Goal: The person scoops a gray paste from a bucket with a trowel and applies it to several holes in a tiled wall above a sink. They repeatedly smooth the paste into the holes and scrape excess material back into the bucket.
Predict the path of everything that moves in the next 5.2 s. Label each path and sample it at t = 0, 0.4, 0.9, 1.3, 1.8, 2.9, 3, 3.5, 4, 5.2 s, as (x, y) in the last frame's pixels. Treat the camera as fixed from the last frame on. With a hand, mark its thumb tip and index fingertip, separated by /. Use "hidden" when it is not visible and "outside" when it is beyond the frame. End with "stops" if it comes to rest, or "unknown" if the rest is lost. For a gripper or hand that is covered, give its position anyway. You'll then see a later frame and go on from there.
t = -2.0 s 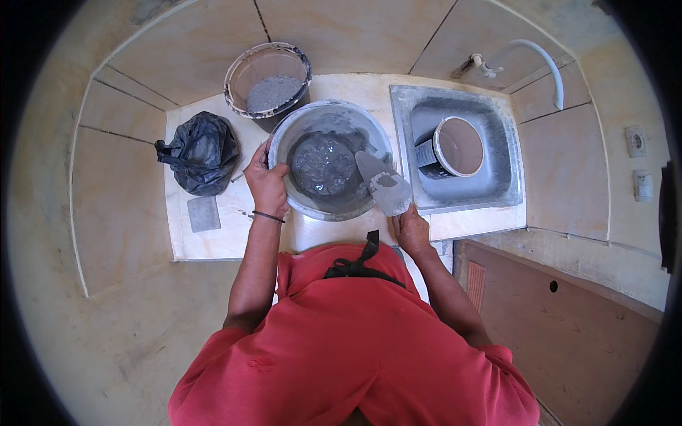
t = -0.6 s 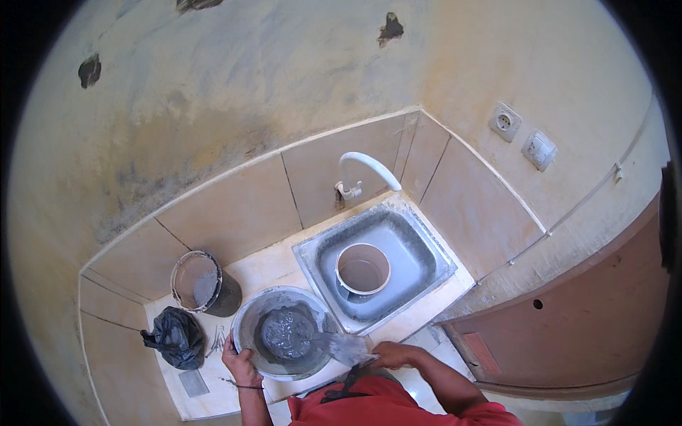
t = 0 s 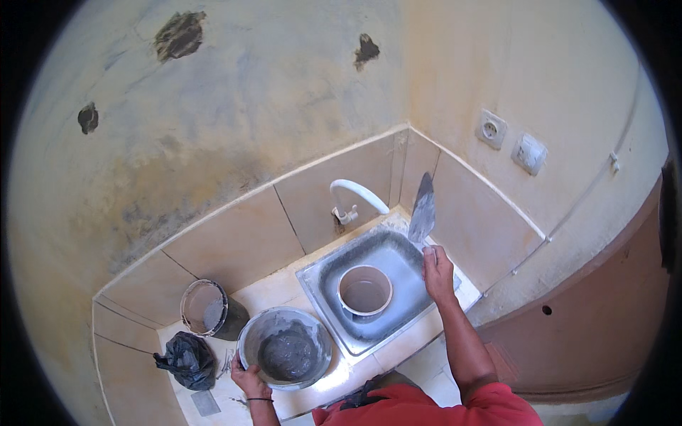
pointed metal trowel: (423, 222) (385, 131) (354, 91) (356, 95) (356, 90) (354, 99) (355, 103) (367, 99) (373, 90) (369, 103)
left hand: (260, 366)/(243, 348) (265, 373)/(242, 359) (266, 383)/(244, 375) (263, 380)/(242, 367) (261, 379)/(240, 365) (261, 375)/(242, 361) (261, 374)/(241, 360) (262, 374)/(241, 359) (262, 374)/(242, 360) (259, 370)/(239, 354)
right hand: (427, 249)/(424, 253) (391, 156)/(387, 165) (353, 114)/(346, 126) (355, 120)/(361, 129) (359, 117)/(363, 126) (364, 119)/(370, 129) (368, 123)/(374, 132) (376, 118)/(382, 127) (377, 113)/(379, 122) (380, 119)/(383, 131)

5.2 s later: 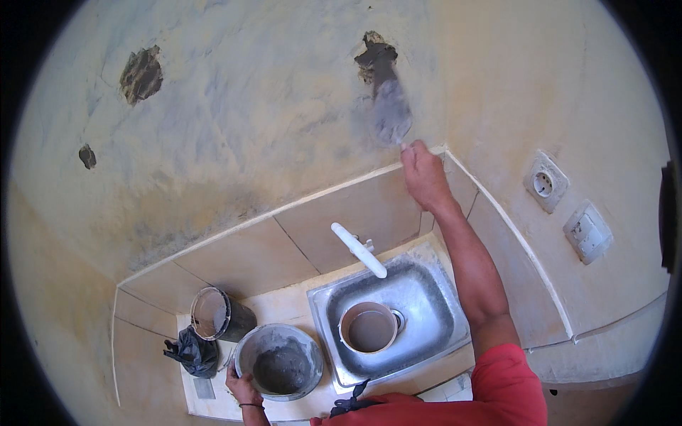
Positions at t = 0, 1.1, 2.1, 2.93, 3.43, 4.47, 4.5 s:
pointed metal trowel: (392, 120) (373, 108) (396, 72) (402, 65) (402, 68) (409, 72) (411, 78)
right hand: (404, 144)/(409, 157) (387, 135)/(393, 148) (406, 100)/(418, 108) (412, 97)/(425, 105) (408, 99)/(415, 113) (413, 94)/(426, 102) (415, 101)/(428, 109)

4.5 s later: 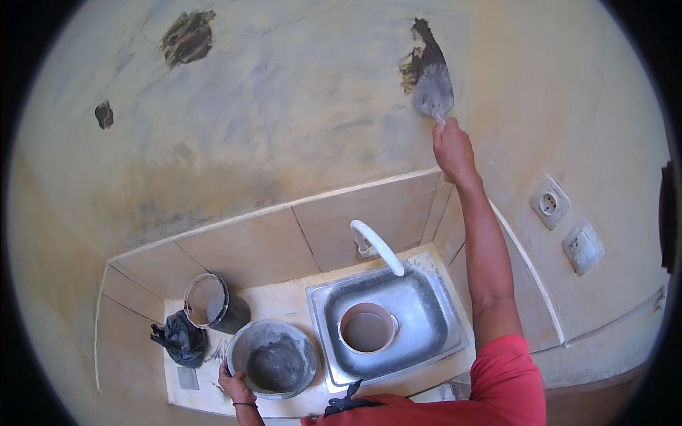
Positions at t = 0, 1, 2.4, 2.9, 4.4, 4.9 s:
pointed metal trowel: (434, 94) (448, 300) (418, 338) (435, 98) (435, 93) (415, 97)
left hand: (242, 375)/(228, 356) (252, 379)/(235, 361) (254, 374)/(240, 358) stops
right hand: (435, 115)/(444, 123) (455, 327)/(457, 328) (438, 352)/(444, 342) (450, 137)/(449, 143) (439, 120)/(444, 130) (423, 122)/(429, 133)

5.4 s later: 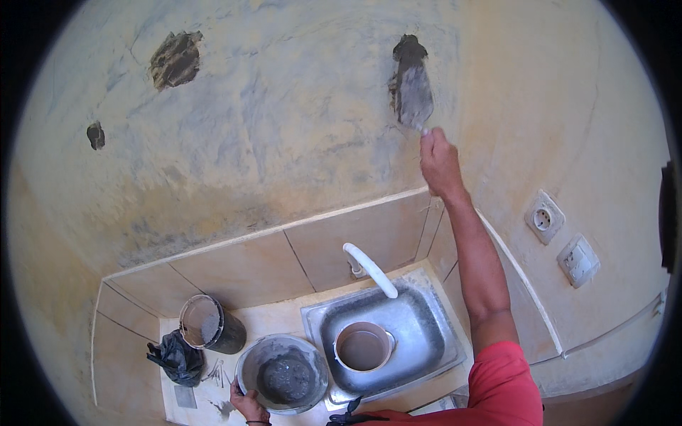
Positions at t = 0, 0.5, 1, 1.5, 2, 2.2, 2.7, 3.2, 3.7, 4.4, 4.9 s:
pointed metal trowel: (416, 104) (428, 97) (428, 100) (411, 126) (404, 141) (408, 147) (421, 138) (432, 140) (427, 159) (382, 345) (371, 342)
right hand: (423, 131)/(426, 143) (432, 127)/(432, 140) (434, 129)/(432, 145) (427, 152)/(427, 166) (410, 167)/(417, 177) (417, 173)/(424, 181) (424, 167)/(434, 175) (432, 168)/(438, 178) (432, 188)/(440, 195) (408, 351)/(408, 345) (394, 344)/(393, 339)

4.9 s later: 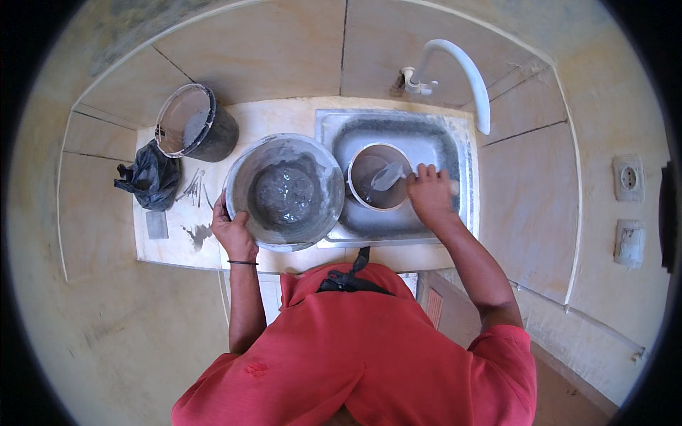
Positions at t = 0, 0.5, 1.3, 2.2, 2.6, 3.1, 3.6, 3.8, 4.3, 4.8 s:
pointed metal trowel: (390, 176) (389, 180) (480, 178) (552, 15) (530, 1) (545, 1) (542, 0) outside (546, 2) (549, 3)
left hand: (245, 213)/(229, 189) (245, 206)/(230, 180) (246, 202)/(231, 176) (246, 201)/(232, 174) (246, 201)/(233, 174) (246, 201)/(233, 174) (248, 197)/(235, 171) stops
right hand: (415, 189)/(416, 181) (403, 189)/(405, 187) (473, 209)/(471, 211) (547, 39)/(539, 51) (530, 26)/(525, 41) (545, 24)/(534, 37) (544, 26)/(534, 39) (541, 11)/(531, 24) (543, 30)/(534, 40) (546, 29)/(536, 39)

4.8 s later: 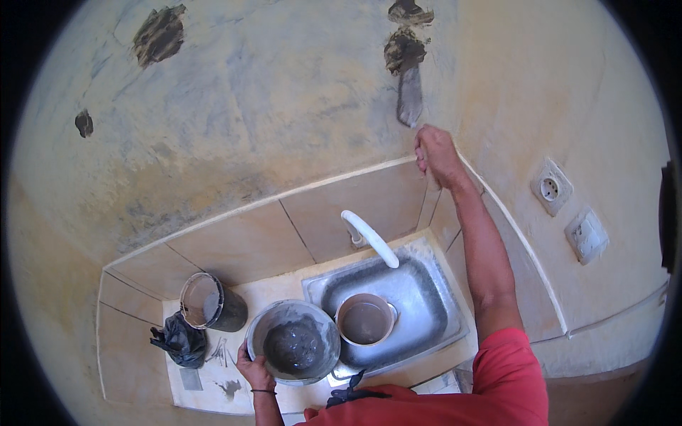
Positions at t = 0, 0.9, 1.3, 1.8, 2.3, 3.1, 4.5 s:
pointed metal trowel: (410, 103) (406, 93) (415, 104) (417, 105) (394, 128) (426, 106) (408, 92)
right hand: (420, 131)/(418, 146) (415, 120)/(415, 140) (419, 132)/(419, 150) (423, 134)/(420, 150) (410, 153)/(413, 171) (428, 138)/(429, 152) (413, 124)/(423, 132)

